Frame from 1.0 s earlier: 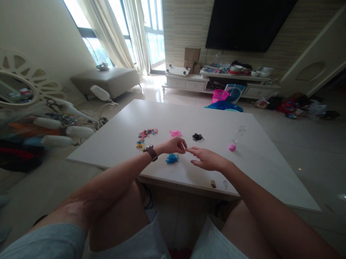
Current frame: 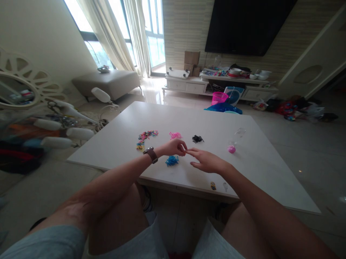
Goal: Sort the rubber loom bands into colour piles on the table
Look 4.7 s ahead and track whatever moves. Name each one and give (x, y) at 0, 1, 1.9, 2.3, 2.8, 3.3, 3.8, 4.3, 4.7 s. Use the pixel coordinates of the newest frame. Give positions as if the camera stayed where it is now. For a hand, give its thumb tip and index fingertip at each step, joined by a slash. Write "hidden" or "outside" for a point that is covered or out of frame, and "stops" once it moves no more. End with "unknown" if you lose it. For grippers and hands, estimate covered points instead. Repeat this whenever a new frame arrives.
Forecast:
pink loom band: hidden (182, 150) (183, 149) (169, 137) (173, 137) hidden hidden hidden hidden
left hand: (185, 156)/(186, 151) (183, 155)/(184, 151) (189, 147)/(187, 148) (174, 136)/(171, 136) (175, 138)/(172, 136) (187, 150)/(186, 146) (186, 163)/(189, 158) (188, 161)/(189, 159) (190, 158)/(189, 156)
right hand: (192, 164)/(182, 152) (193, 154)/(186, 144) (193, 157)/(185, 144) (193, 156)/(187, 145) (193, 158)/(187, 149) (192, 159)/(183, 147) (192, 164)/(185, 163) (193, 158)/(190, 159) (194, 156)/(191, 155)

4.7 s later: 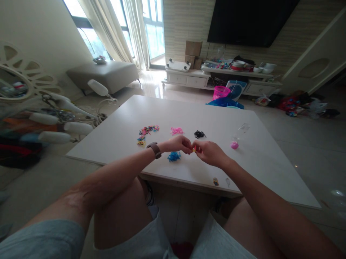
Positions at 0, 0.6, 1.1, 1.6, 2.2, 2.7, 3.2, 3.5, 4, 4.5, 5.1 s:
yellow loom band: (194, 150) (191, 146) (173, 138) hidden hidden hidden hidden hidden hidden hidden hidden
left hand: (193, 154)/(192, 151) (192, 147)/(190, 144) (173, 139)/(172, 139) (176, 140)/(178, 139) (172, 135)/(174, 134) (158, 125)/(158, 124) (144, 132)/(143, 131) (144, 135)/(144, 133) (145, 136)/(144, 135) (145, 135)/(143, 134) (143, 131)/(142, 130)
right hand: (197, 152)/(193, 151) (197, 150)/(194, 148) (195, 151)/(194, 149) (195, 151)/(194, 150) (196, 153)/(194, 152) (196, 162)/(193, 161) (195, 165)/(192, 163) stops

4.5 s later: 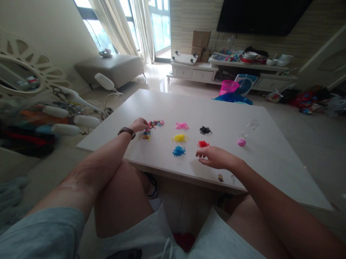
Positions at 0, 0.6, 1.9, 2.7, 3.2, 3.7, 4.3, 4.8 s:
left hand: (150, 129)/(149, 128) (149, 126)/(147, 124) (152, 130)/(153, 129) (154, 126)/(151, 125) (153, 126)/(151, 125) (152, 127)/(150, 126) (150, 130)/(152, 129) (166, 130)/(167, 131)

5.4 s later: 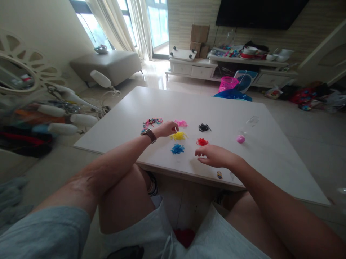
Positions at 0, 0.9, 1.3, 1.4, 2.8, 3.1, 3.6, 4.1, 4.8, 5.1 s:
black loom band: hidden (190, 140) hidden hidden (189, 139) (189, 141) (189, 140) (205, 129) hidden hidden
left hand: (176, 132)/(178, 132) (191, 143)/(195, 141) (191, 143)/(196, 141) (191, 143)/(196, 141) (186, 139)/(193, 136) (187, 140)/(193, 137) (187, 140)/(193, 137) (170, 122)/(173, 118) (152, 124)/(152, 122) (155, 127)/(157, 126)
right hand: (199, 159)/(196, 158) (198, 156)/(187, 144) (197, 156)/(185, 144) (198, 156)/(186, 144) (202, 147)/(196, 144) (196, 152)/(187, 144) (195, 151)/(187, 144) (207, 136)/(204, 130) (209, 135)/(206, 133) (209, 135)/(206, 134)

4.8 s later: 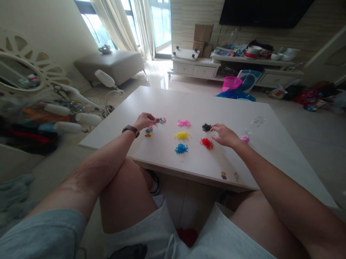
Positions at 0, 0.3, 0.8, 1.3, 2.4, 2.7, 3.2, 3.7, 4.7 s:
left hand: (156, 123)/(155, 122) (158, 127)/(160, 126) (158, 128)/(162, 126) (154, 126)/(156, 126) (158, 124)/(159, 123) (152, 120)/(152, 119) (150, 129)/(149, 127) (150, 131)/(150, 130) (149, 131)/(148, 131)

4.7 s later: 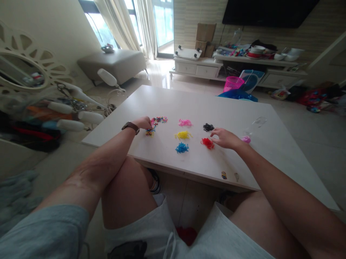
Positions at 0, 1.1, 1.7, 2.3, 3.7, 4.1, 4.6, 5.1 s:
yellow loom band: hidden hidden (160, 124) (177, 128) (191, 139) (192, 139) (188, 135) (183, 135)
red loom band: hidden hidden hidden (177, 128) (192, 138) (193, 138) (201, 136) (209, 142)
left hand: (150, 130)/(150, 130) (151, 129)/(149, 129) (162, 127)/(159, 127) (178, 131)/(178, 129) (192, 143)/(191, 144) (193, 143)/(192, 143) (189, 138)/(187, 138) (186, 135)/(184, 134)
right hand: (211, 139)/(210, 139) (210, 139)/(210, 140) (210, 140)/(210, 140) (206, 140)/(202, 135) (197, 146)/(189, 140) (197, 145)/(190, 139) (205, 140)/(200, 137) (208, 144)/(208, 145)

